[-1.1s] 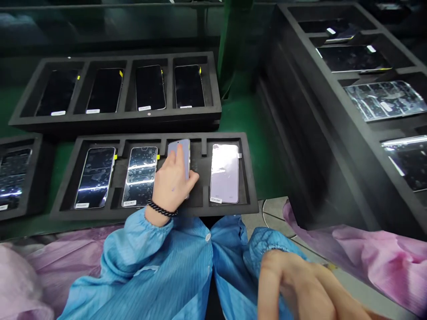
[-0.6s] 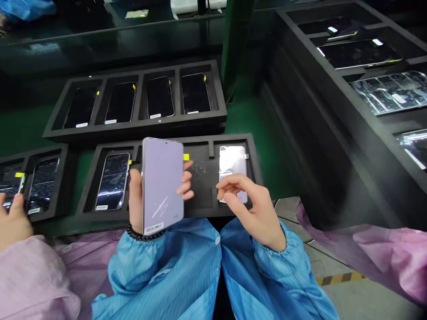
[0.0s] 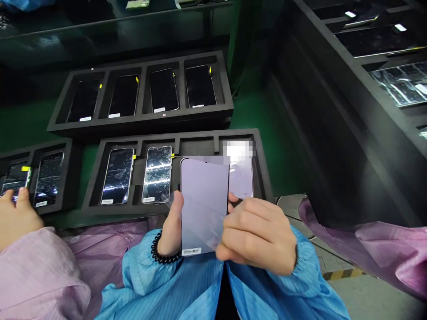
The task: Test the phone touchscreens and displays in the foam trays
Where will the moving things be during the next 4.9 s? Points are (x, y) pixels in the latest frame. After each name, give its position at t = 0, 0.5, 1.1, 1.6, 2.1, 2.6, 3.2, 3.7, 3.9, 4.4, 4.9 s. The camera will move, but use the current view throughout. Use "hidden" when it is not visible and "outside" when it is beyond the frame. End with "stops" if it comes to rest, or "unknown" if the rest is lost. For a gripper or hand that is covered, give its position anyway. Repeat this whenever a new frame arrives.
smartphone with lavender screen: (204, 206) (209, 208) (216, 211) (219, 204) (220, 208) (197, 180) (194, 167) stops
clear screen film with yellow tab: (204, 206) (196, 196) (186, 184) (194, 164) (191, 162) (198, 181) (194, 167) stops

